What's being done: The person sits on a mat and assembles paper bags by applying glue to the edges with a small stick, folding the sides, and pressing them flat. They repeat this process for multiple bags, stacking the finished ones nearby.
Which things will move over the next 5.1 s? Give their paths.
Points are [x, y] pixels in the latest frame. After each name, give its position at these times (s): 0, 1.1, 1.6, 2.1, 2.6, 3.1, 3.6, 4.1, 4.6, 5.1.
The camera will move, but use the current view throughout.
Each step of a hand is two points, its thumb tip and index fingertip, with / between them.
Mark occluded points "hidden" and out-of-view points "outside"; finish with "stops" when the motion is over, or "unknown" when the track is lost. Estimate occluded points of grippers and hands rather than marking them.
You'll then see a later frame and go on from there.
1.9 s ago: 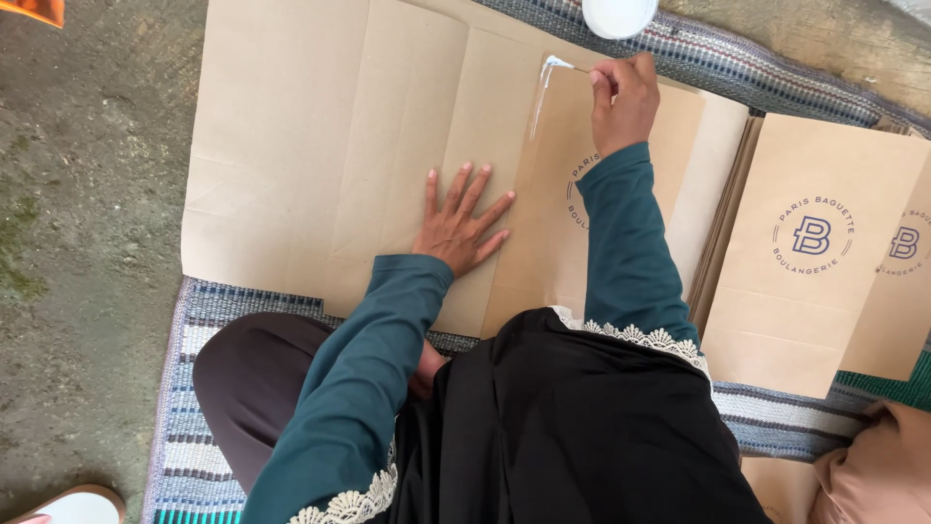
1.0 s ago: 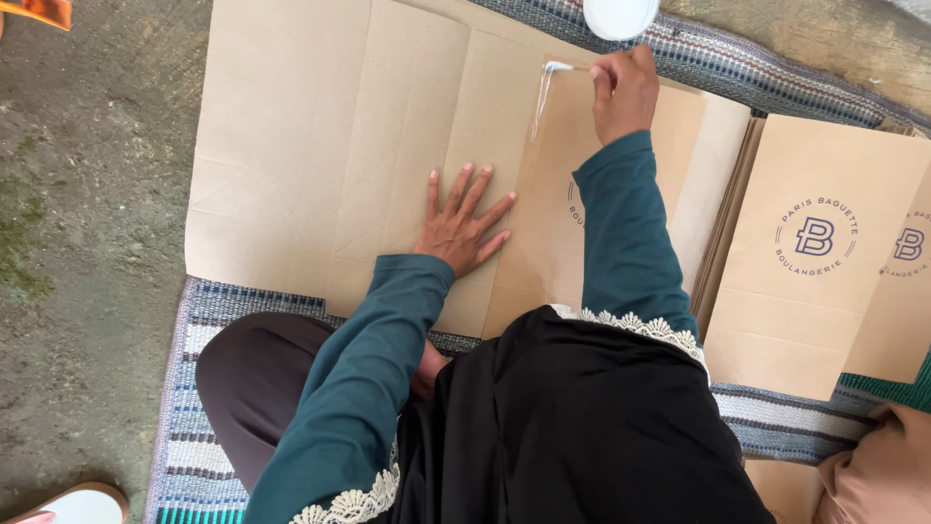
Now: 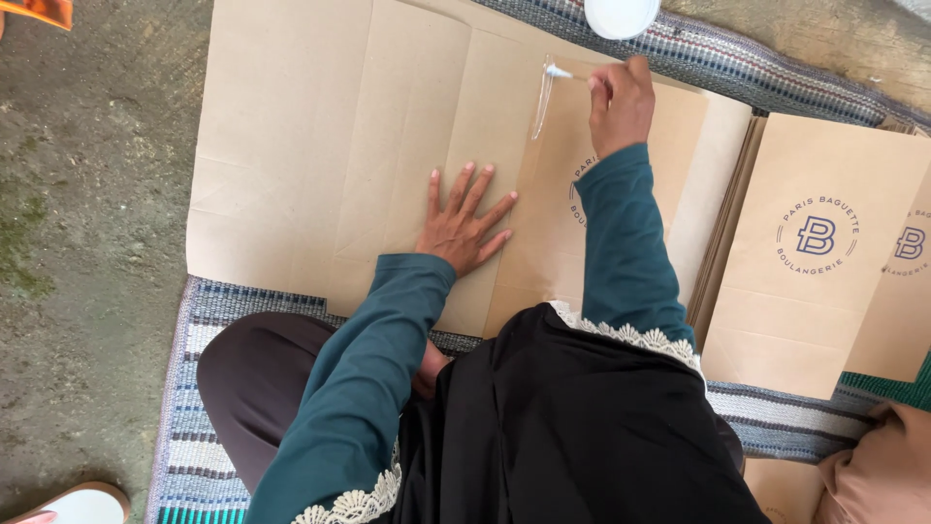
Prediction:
small glue applicator stick: [575, 77] [569, 94] [553, 177] [563, 103] [548, 183] [541, 199] [556, 144] [537, 229] [543, 201] [552, 165]
right hand: [597, 76]/[597, 84] [592, 98]/[589, 103] [567, 187]/[567, 183] [581, 110]/[581, 108] [566, 192]/[566, 189] [554, 215]/[552, 209] [572, 158]/[569, 154] [552, 239]/[551, 237] [558, 209]/[556, 208] [569, 173]/[569, 171]

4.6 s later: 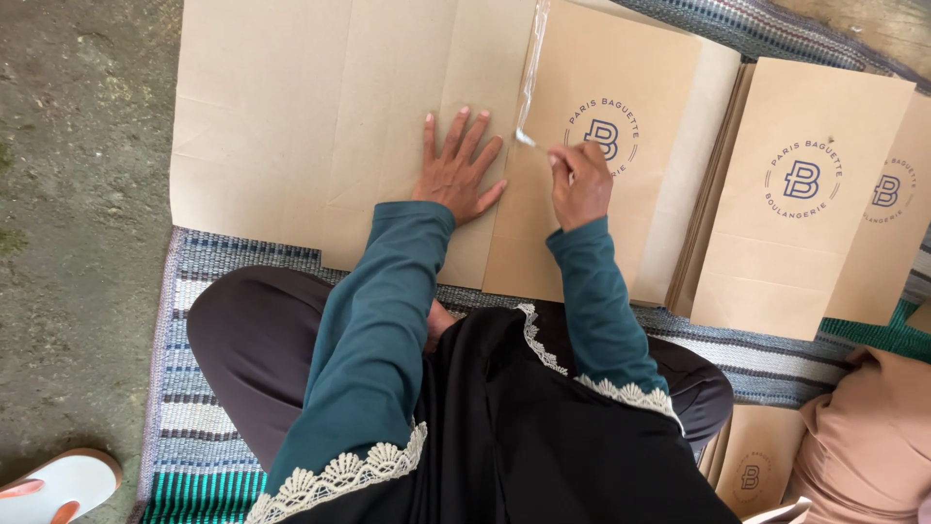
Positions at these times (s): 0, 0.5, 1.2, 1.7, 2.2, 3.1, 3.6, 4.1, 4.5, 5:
small glue applicator stick: [538, 147] [546, 112] [543, 127] [534, 168] [541, 124] [535, 185] [513, 182] [504, 205] [517, 166] [508, 218]
left hand: [507, 181]/[499, 139] [507, 181]/[499, 139] [504, 181]/[500, 139] [504, 181]/[500, 139] [505, 186]/[501, 140] [482, 243]/[492, 202] [485, 245]/[493, 203] [484, 246]/[490, 205] stops
right hand: [553, 155]/[551, 153] [563, 119]/[563, 117] [560, 132]/[561, 133] [551, 173]/[554, 177] [555, 133]/[556, 131] [544, 202]/[547, 198] [515, 198]/[519, 197] [501, 225]/[505, 222] [516, 184]/[521, 181] [508, 237]/[510, 235]

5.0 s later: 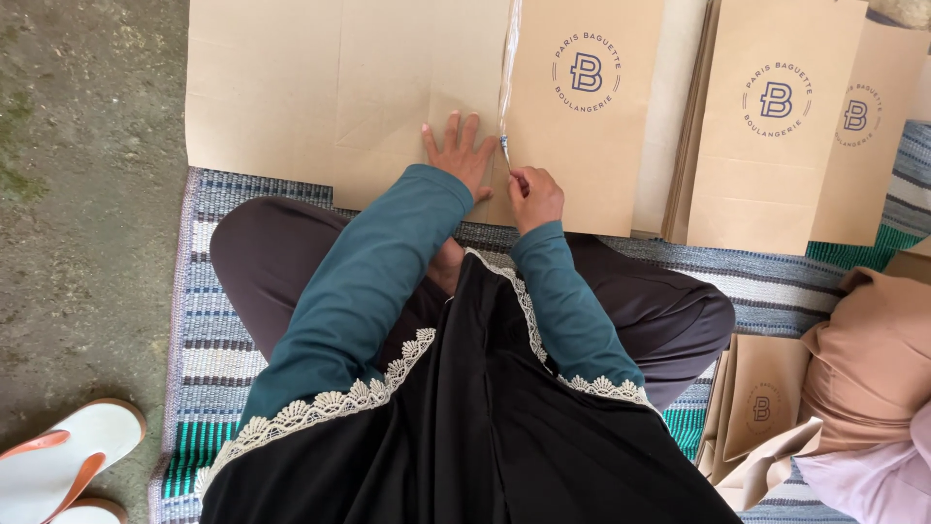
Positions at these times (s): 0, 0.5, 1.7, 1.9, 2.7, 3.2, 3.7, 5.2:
small glue applicator stick: [508, 157] [506, 154] [508, 172] [508, 150] [513, 144] [512, 189] [521, 147] [505, 214]
left hand: [486, 191]/[490, 142] [484, 190]/[485, 137] [486, 193]/[486, 138] [486, 193]/[486, 138] [487, 193]/[487, 137] [488, 193]/[488, 138] [489, 194]/[489, 137] [487, 214]/[492, 129]
right hand: [510, 177]/[511, 174] [506, 170]/[508, 167] [514, 190]/[515, 185] [513, 167]/[513, 164] [520, 163]/[516, 153] [522, 205]/[518, 195] [532, 164]/[528, 156] [514, 232]/[508, 224]

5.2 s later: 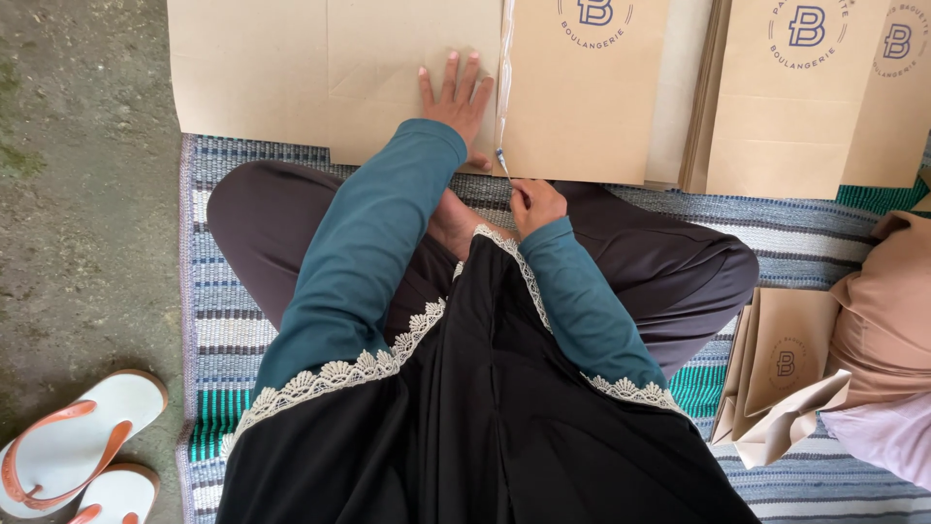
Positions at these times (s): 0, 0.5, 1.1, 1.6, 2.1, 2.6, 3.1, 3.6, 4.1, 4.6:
small glue applicator stick: [506, 170] [505, 156] [503, 171] [525, 152] [513, 155] [515, 136] [504, 168] stops
right hand: [517, 189]/[511, 181] [515, 175]/[513, 176] [514, 191]/[510, 187] [537, 168]/[535, 167] [529, 172]/[524, 174] [529, 147]/[525, 145] [514, 185]/[511, 189] [510, 189]/[505, 189] stops

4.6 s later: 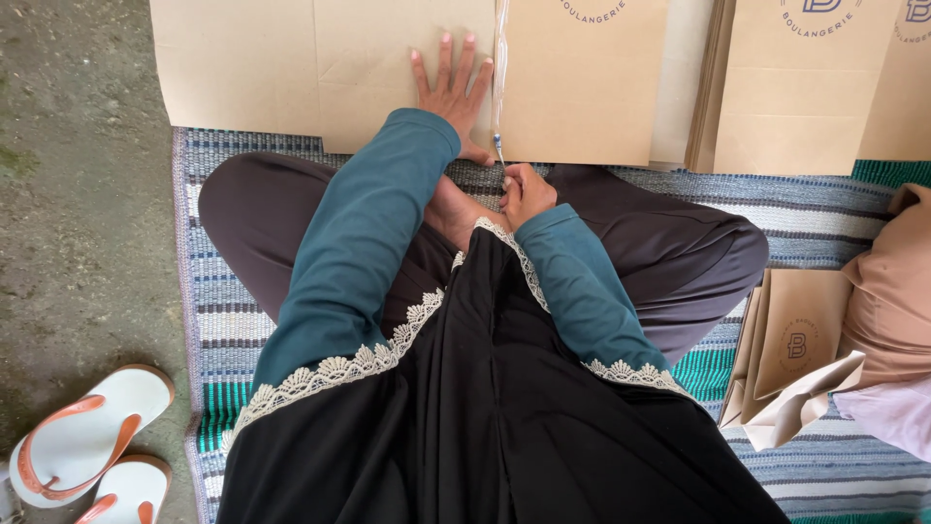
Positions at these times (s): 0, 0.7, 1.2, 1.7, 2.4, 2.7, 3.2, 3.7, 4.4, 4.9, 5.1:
small glue applicator stick: [500, 156] [503, 154] [505, 160] [505, 159] [529, 154] [525, 147] [521, 155] [543, 104] outside outside outside
left hand: [493, 165]/[489, 61] [498, 156]/[488, 79] [499, 155]/[487, 80] [501, 155]/[487, 80] [491, 170]/[498, 85] [490, 164]/[499, 85] [486, 162]/[499, 81] [493, 91]/[477, 50] [449, 55]/[460, 53] [457, 45]/[462, 44] [459, 45]/[464, 43]
right hand: [511, 179]/[507, 177] [508, 177]/[506, 176] [510, 182]/[510, 182] [511, 181]/[513, 181] [549, 168]/[541, 163] [543, 152]/[537, 150] [538, 158]/[532, 159] [566, 111]/[558, 109] outside outside outside

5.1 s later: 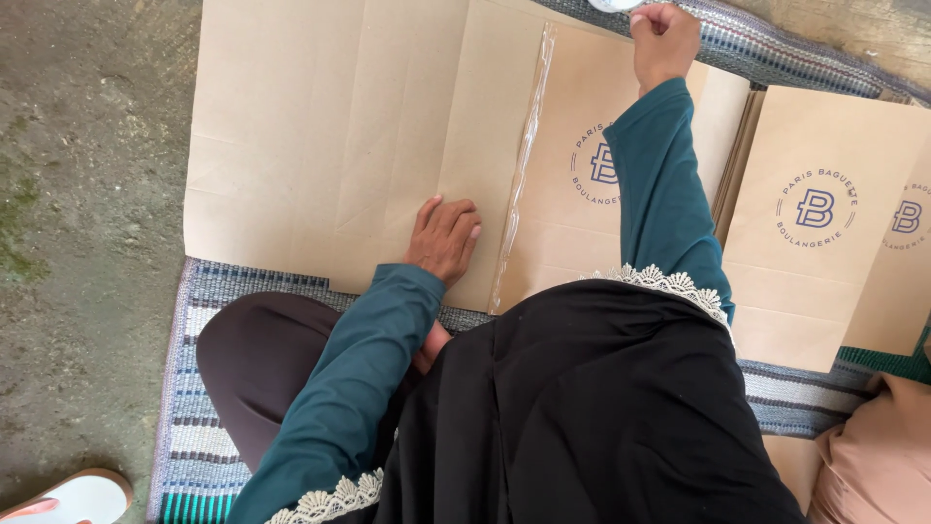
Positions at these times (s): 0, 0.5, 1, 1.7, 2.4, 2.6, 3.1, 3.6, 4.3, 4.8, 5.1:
small glue applicator stick: [628, 10] [555, 244] [525, 317] [520, 322] [530, 295] [534, 252] [535, 256] [600, 97] hidden hidden hidden
unfolded brown paper bag with logo: [514, 159] [514, 159] [514, 159] [514, 159] [514, 159] [514, 159] [514, 159] [514, 159] [516, 152] [514, 134] [515, 147]
left hand: [472, 226]/[478, 222] [474, 233]/[485, 216] [469, 237]/[483, 221] [476, 238]/[484, 222] [477, 236]/[486, 221] [477, 238]/[486, 220] [476, 236]/[485, 217] [476, 219]/[486, 200] [357, 154]/[332, 132] [347, 136]/[344, 120] [355, 153]/[363, 130]
right hand: [638, 13]/[633, 14] [574, 250]/[572, 246] [539, 320]/[534, 319] [534, 324]/[528, 321] [543, 297]/[540, 295] [553, 256]/[546, 255] [553, 261]/[546, 259] [611, 117]/[607, 98] [558, 224]/[564, 196] [549, 235]/[568, 204] [619, 190]/[649, 159]

